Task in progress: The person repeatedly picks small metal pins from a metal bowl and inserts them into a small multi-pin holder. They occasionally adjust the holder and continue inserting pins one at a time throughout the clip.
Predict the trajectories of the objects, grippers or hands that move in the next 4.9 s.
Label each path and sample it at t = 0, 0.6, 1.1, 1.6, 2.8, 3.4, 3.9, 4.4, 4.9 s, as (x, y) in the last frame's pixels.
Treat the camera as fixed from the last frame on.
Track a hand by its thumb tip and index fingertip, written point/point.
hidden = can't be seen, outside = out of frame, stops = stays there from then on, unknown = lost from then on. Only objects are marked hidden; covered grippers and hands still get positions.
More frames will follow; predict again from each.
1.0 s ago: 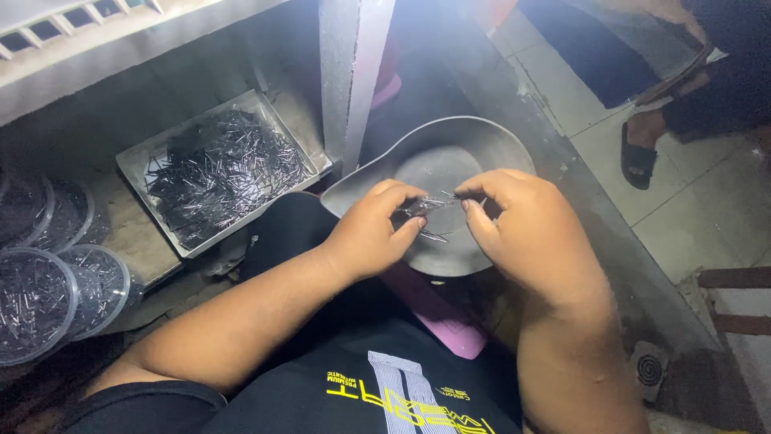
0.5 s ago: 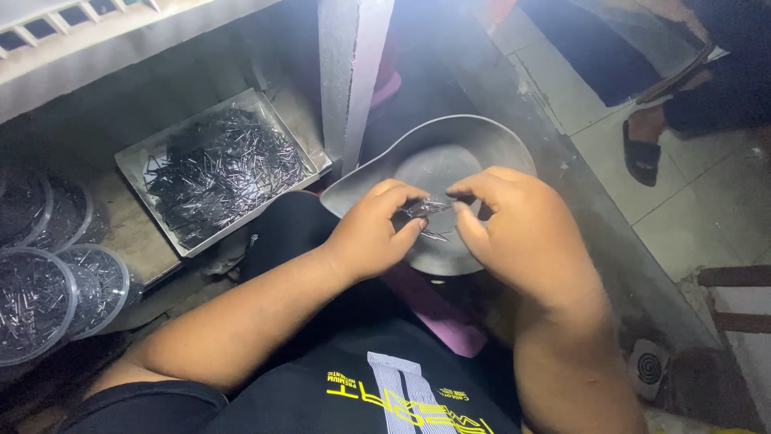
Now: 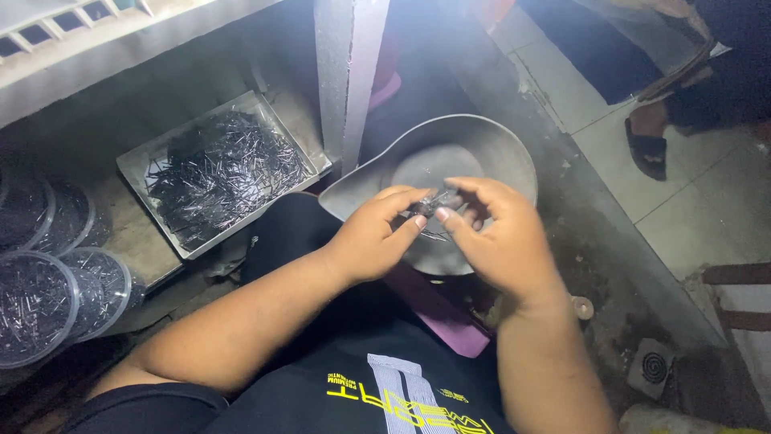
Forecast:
bundle of metal pins: (430, 204) (407, 188) (407, 194) (406, 191) (403, 190) (422, 201) (422, 201) (404, 180) (401, 185)
small pinch of metal pins: (432, 235) (432, 235) (419, 229) (420, 227) hidden (479, 175) (451, 187) hidden hidden
left hand: (421, 217)/(433, 194) (399, 197)/(410, 175) (397, 202)/(410, 179) (399, 201)/(409, 179) (401, 202)/(406, 180) (419, 211)/(425, 188) (424, 209)/(428, 187) (398, 188)/(406, 165) (394, 194)/(404, 170)
right hand: (445, 213)/(444, 184) (453, 225)/(450, 211) (427, 236)/(424, 226) (433, 236)/(426, 228) (422, 232)/(422, 229) (476, 177)/(470, 175) (452, 185)/(455, 179) (432, 224)/(428, 208) (433, 230)/(425, 227)

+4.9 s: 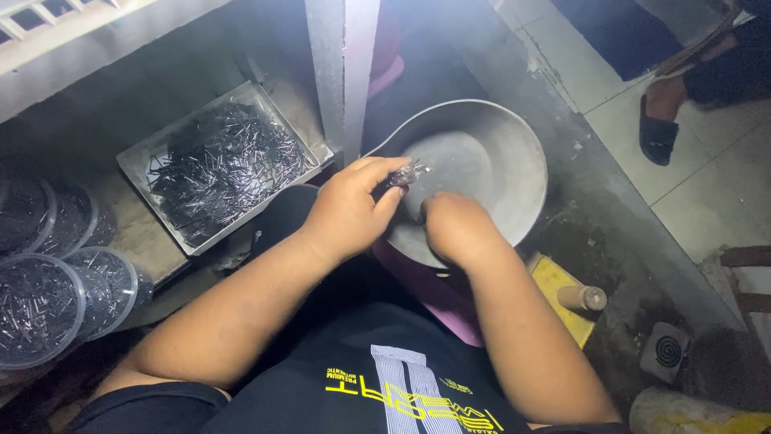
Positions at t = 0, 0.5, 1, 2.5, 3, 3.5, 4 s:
bundle of metal pins: (404, 176) (410, 178) (407, 179) (428, 197) (405, 176) stops
left hand: (397, 187)/(406, 161) (403, 189)/(410, 165) (402, 191)/(410, 167) (428, 206)/(434, 182) (403, 191)/(412, 161) stops
right hand: (438, 221)/(430, 218) (427, 225)/(428, 216) (430, 216)/(425, 218) (465, 174)/(476, 153) (457, 191)/(453, 176) (441, 224)/(431, 209) (438, 224)/(434, 219)

